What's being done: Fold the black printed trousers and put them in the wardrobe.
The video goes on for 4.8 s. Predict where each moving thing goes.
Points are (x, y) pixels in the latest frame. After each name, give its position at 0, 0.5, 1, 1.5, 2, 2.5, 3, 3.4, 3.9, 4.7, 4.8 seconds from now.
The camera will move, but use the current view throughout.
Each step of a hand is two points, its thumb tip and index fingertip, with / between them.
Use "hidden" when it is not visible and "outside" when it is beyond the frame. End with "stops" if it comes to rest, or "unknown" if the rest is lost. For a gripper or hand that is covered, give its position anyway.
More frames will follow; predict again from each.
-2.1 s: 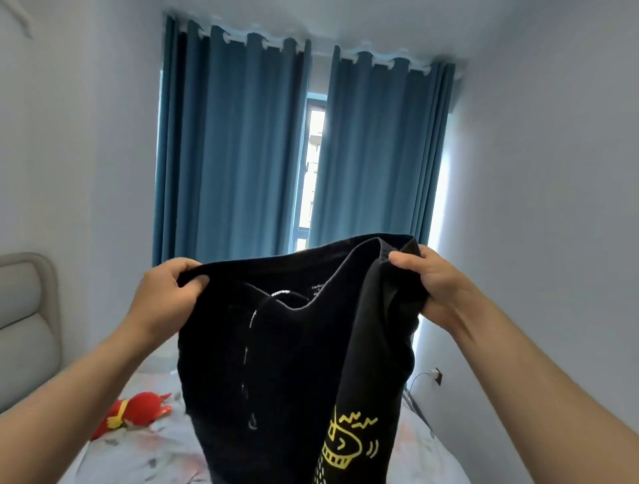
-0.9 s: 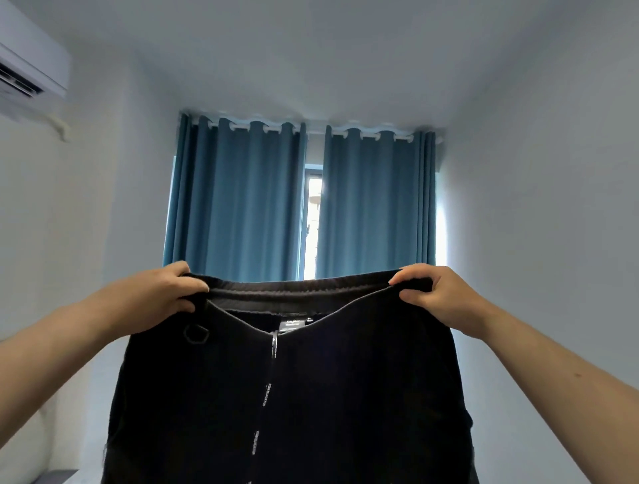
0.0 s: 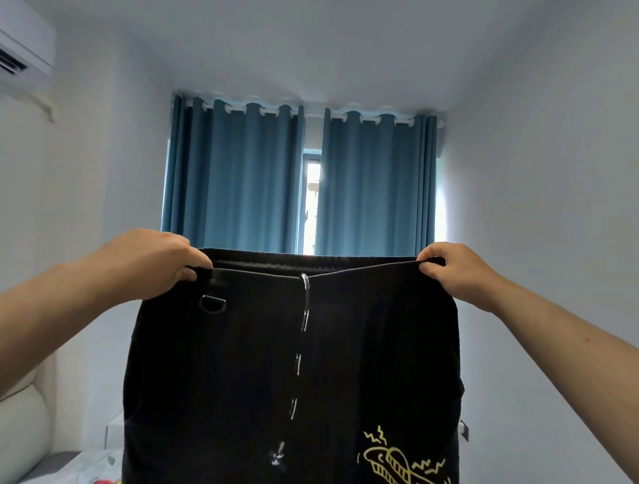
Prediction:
black printed shorts: (294, 374) (293, 377) (281, 370) (291, 371) (304, 381) outside outside outside outside outside outside
left hand: (201, 270)/(218, 264) (183, 291)/(185, 293) (173, 261)/(178, 265) (156, 284)/(153, 292) (186, 303)/(187, 321) (171, 361)/(175, 373) outside outside outside outside outside
right hand: (421, 263)/(415, 266) (412, 249)/(405, 251) (410, 247)/(404, 249) (402, 237)/(396, 238) (412, 243)/(408, 240) (405, 378)/(407, 369) outside outside outside outside outside

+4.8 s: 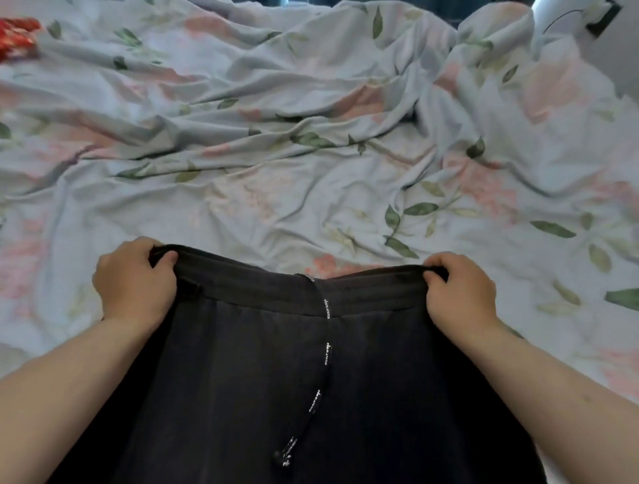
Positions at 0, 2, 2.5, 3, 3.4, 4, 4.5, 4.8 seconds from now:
black printed shorts: (300, 384) outside outside outside outside outside outside outside
left hand: (168, 249)/(163, 254) (432, 271)/(433, 257) (158, 255)/(179, 244) (16, 429)/(19, 436) outside outside unknown
right hand: (430, 271)/(421, 266) outside outside outside outside outside unknown

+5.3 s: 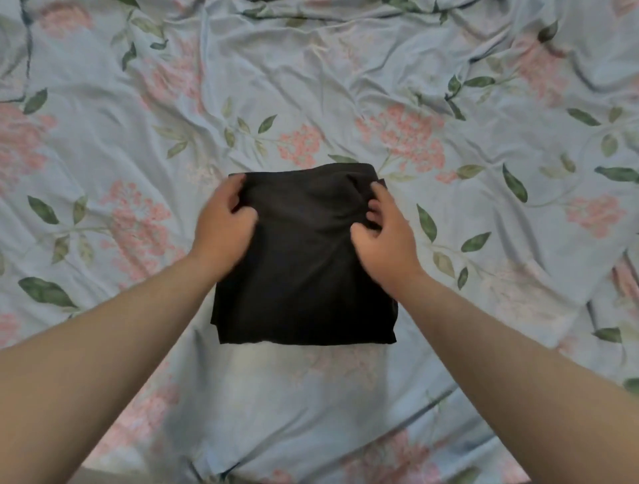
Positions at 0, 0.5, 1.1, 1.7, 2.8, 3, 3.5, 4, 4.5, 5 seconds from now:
black printed shorts: (305, 259) (311, 254) (307, 257) (311, 335) (315, 325) (316, 325) (316, 327) (322, 336) outside hidden
left hand: (247, 206)/(240, 169) (307, 244)/(298, 203) (260, 341)/(258, 306) (224, 406)/(245, 398) (299, 323)/(292, 289) (300, 325)/(293, 289) (300, 325)/(292, 287) (257, 337)/(257, 339) outside unknown
right hand: (356, 224)/(371, 184) (329, 244)/(336, 208) (355, 345)/(349, 307) (391, 398)/(375, 402) (331, 320)/(350, 282) (333, 320)/(349, 283) (338, 318)/(351, 282) (375, 324)/(373, 328) outside/(261, 460) unknown

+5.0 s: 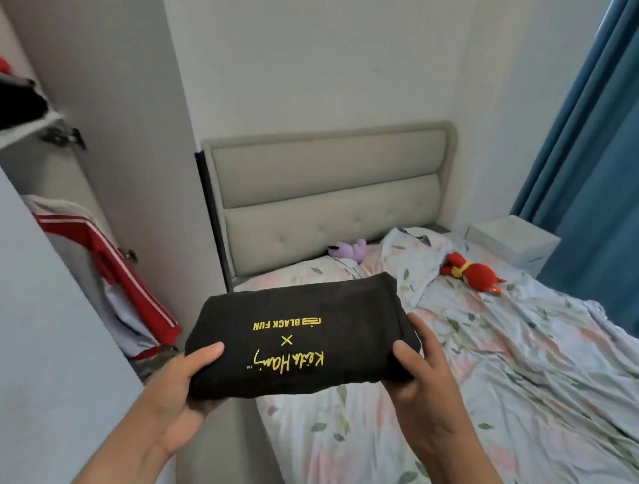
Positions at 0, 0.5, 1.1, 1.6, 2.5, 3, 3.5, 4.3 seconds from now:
black printed shorts: (298, 337) (170, 215) (116, 116) (74, 88) (15, 16) outside outside outside
left hand: (227, 352)/(236, 333) (104, 239)/(90, 221) (61, 145)/(43, 141) (46, 114)/(6, 108) (5, 44)/outside outside outside outside
right hand: (391, 349)/(399, 313) (284, 214)/(302, 193) (206, 119)/(205, 98) (136, 108)/(153, 84) (83, 45)/(92, 19) outside outside outside

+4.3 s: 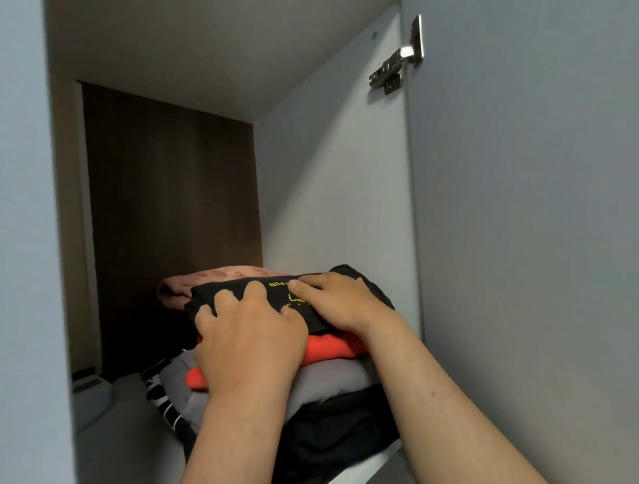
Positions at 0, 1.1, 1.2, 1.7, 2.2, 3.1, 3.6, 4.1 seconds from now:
black printed shorts: (285, 299) (351, 348) stops
left hand: (284, 304)/(259, 291) (335, 390)/(317, 334) (352, 442)/(342, 396) outside outside outside unknown
right hand: (288, 278)/(288, 287) (360, 368)/(355, 325) (369, 399)/(366, 356) outside/(400, 483) outside outside unknown

